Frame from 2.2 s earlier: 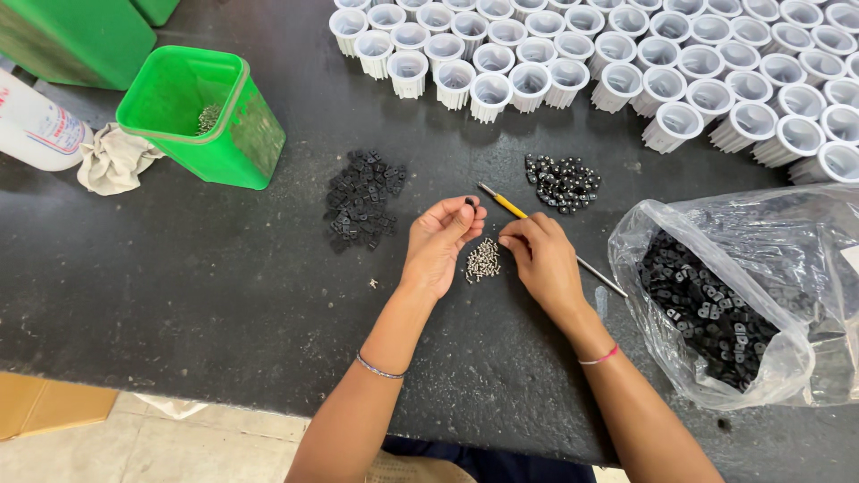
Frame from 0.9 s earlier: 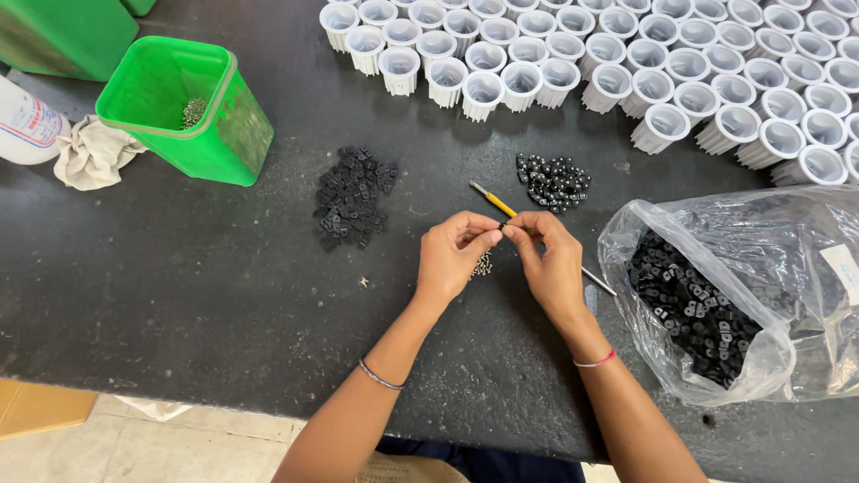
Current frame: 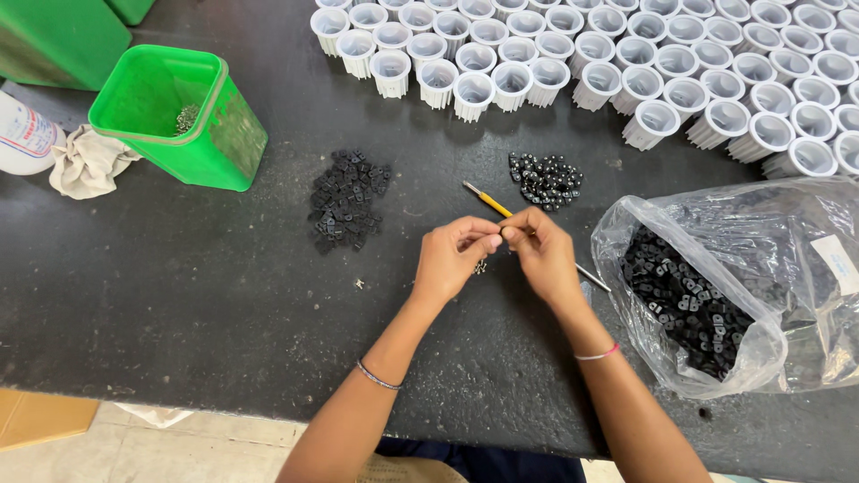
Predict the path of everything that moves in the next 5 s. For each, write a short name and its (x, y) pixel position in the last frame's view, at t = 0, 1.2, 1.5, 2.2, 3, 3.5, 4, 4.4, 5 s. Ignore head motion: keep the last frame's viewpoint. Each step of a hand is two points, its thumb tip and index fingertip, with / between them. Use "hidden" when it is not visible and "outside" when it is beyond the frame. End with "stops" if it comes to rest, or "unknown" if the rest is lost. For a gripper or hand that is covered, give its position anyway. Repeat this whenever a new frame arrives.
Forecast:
small black plastic piece: hidden hidden (424, 195) (472, 225) (489, 235) (496, 234) (458, 202) (457, 211) (384, 198)
left hand: (498, 238)/(497, 230) (379, 222)/(372, 215) (420, 201)/(413, 194) (469, 230)/(467, 217) (480, 238)/(482, 231) (486, 239)/(488, 231) (454, 208)/(458, 200) (446, 217)/(453, 207) (409, 172)/(406, 168)
right hand: (507, 227)/(507, 226) (507, 230)/(504, 219) (490, 244)/(486, 232) (493, 236)/(496, 226) (495, 241)/(494, 224) (503, 241)/(501, 228) (481, 239)/(477, 227) (470, 246)/(469, 240) (434, 237)/(437, 232)

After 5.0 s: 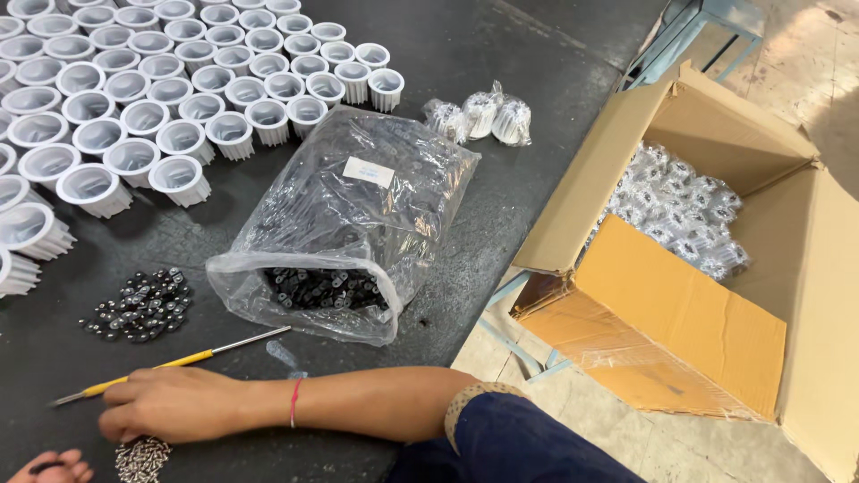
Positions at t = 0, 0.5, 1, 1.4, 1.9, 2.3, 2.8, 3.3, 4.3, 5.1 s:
yellow-handled metal tool: (181, 361) (181, 361) (181, 361) (181, 361) (181, 361) (181, 361) (181, 361) (181, 361) (179, 346) (166, 385)
small black plastic piece: (47, 466) (55, 448) (65, 424) (122, 390) (127, 395) (134, 396) (160, 386) (159, 386) (56, 424) (66, 429)
left hand: (42, 413)/(38, 409) (71, 460)/(66, 439) (73, 430)/(82, 416) (127, 402)/(129, 389) (137, 400)/(132, 400) (144, 400)/(136, 402) (167, 394)/(158, 400) (168, 393)/(151, 399) (55, 434)/(57, 414) (56, 438)/(58, 420)
right hand: (126, 447)/(125, 438) (142, 419)/(132, 419) (141, 399)/(134, 391) (135, 390)/(132, 378) (136, 391)/(135, 380) (141, 391)/(137, 383) (166, 377)/(154, 380) (170, 375)/(162, 377) (177, 357)/(176, 344) (144, 409)/(134, 397)

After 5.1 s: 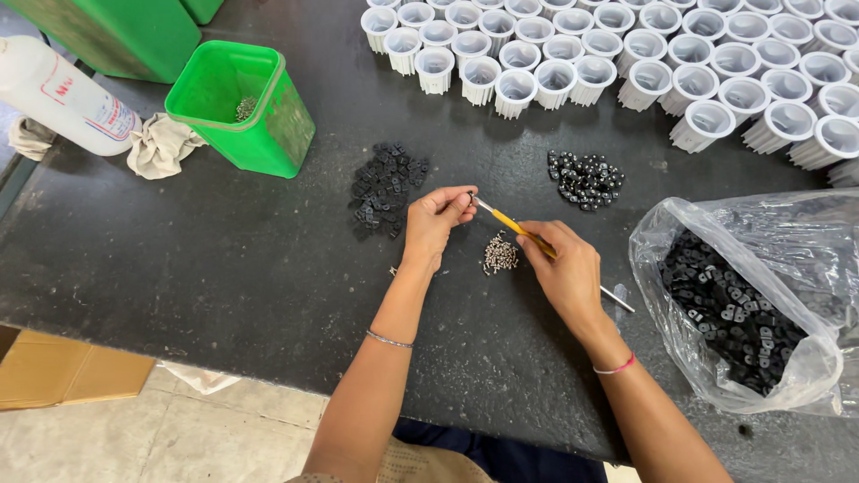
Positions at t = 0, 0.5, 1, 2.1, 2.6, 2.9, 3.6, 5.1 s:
right hand: (521, 237)/(524, 225) (526, 238)/(529, 228) (525, 240)/(538, 230) (538, 231)/(538, 228) (533, 235)/(539, 228) (534, 237)/(537, 230) (529, 234)/(532, 228) (519, 246)/(533, 234)

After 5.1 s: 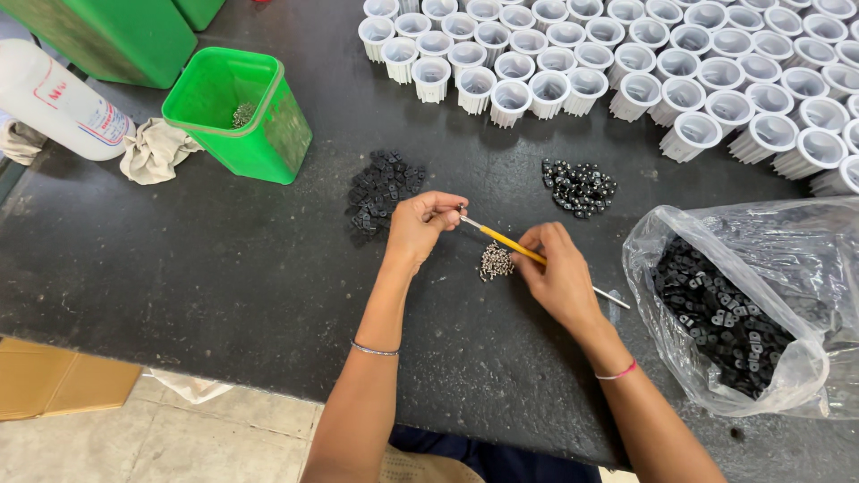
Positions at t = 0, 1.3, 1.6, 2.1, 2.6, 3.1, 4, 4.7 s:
yellow-handled metal tool: (523, 250) (513, 242) (519, 243) (518, 243) (520, 238) (536, 214) stops
small black plastic piece: (459, 211) (458, 208) (460, 208) (461, 208) (459, 201) (508, 241) hidden hidden
left hand: (455, 213)/(463, 200) (454, 211)/(461, 198) (454, 212)/(461, 200) (455, 211)/(462, 199) (456, 207)/(464, 193) (502, 240)/(510, 216) (376, 190)/(373, 180) (430, 169)/(417, 143)
right hand: (514, 253)/(528, 241) (518, 252)/(526, 237) (526, 245)/(526, 239) (525, 245)/(526, 239) (529, 239)/(531, 236) (520, 243)/(518, 230) (541, 229)/(537, 217) (523, 238)/(516, 226)

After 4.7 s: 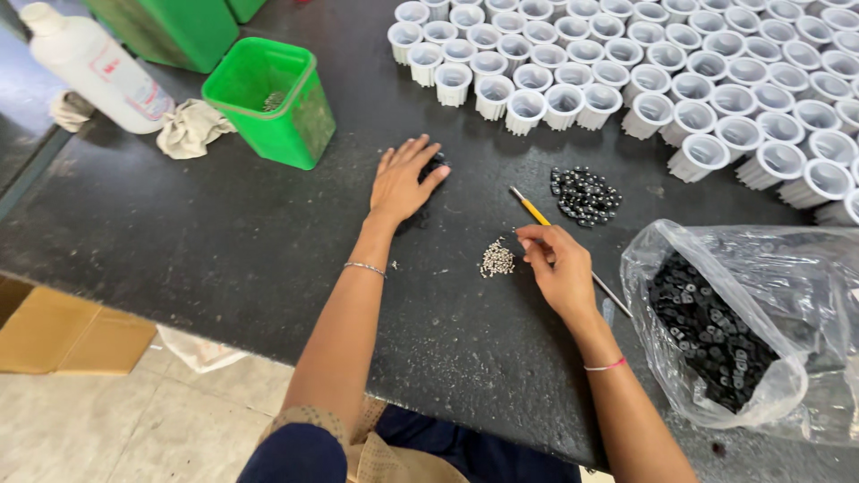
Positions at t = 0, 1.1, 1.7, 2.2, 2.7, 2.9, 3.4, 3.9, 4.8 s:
small black plastic piece: hidden hidden (482, 220) (505, 235) (516, 243) (518, 245) (522, 247) (525, 248) (483, 207)
left hand: (445, 170)/(435, 144) (449, 191)/(448, 188) (477, 224)/(482, 211) (501, 241)/(502, 234) (510, 248)/(510, 243) (512, 250)/(510, 244) (510, 253)/(512, 247) (516, 253)/(518, 244) (479, 214)/(488, 209)

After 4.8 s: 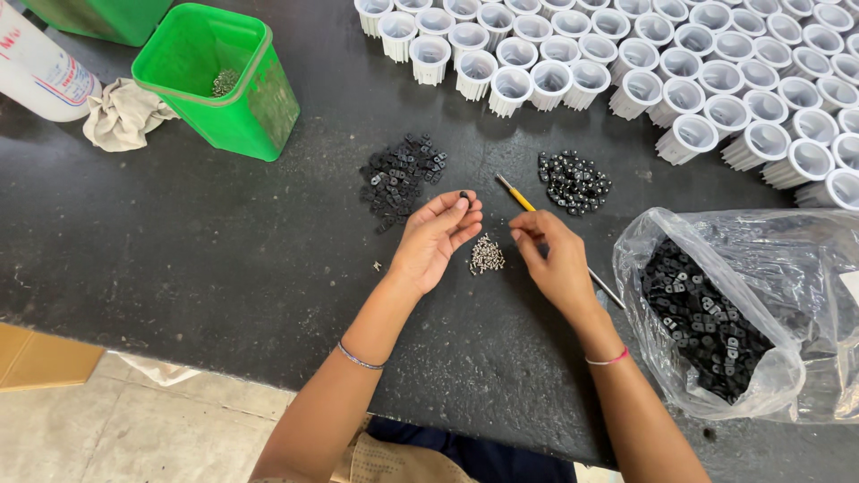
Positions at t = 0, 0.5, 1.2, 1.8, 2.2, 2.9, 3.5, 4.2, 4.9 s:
small black plastic piece: (464, 196) (470, 211) (505, 227) (507, 237) (507, 242) (504, 236) hidden hidden hidden
left hand: (461, 203)/(470, 197) (473, 215)/(476, 213) (500, 237)/(500, 228) (500, 244)/(500, 240) (503, 248)/(502, 244) (501, 241)/(497, 237) (375, 176)/(371, 168) (397, 198)/(396, 188) (456, 206)/(457, 205)
right hand: (515, 232)/(516, 221) (514, 230)/(513, 224) (514, 234)/(518, 226) (514, 243)/(512, 227) (513, 245)/(514, 238) (509, 239)/(508, 233) (569, 208)/(577, 190) (502, 238)/(492, 224) (501, 234)/(502, 226)

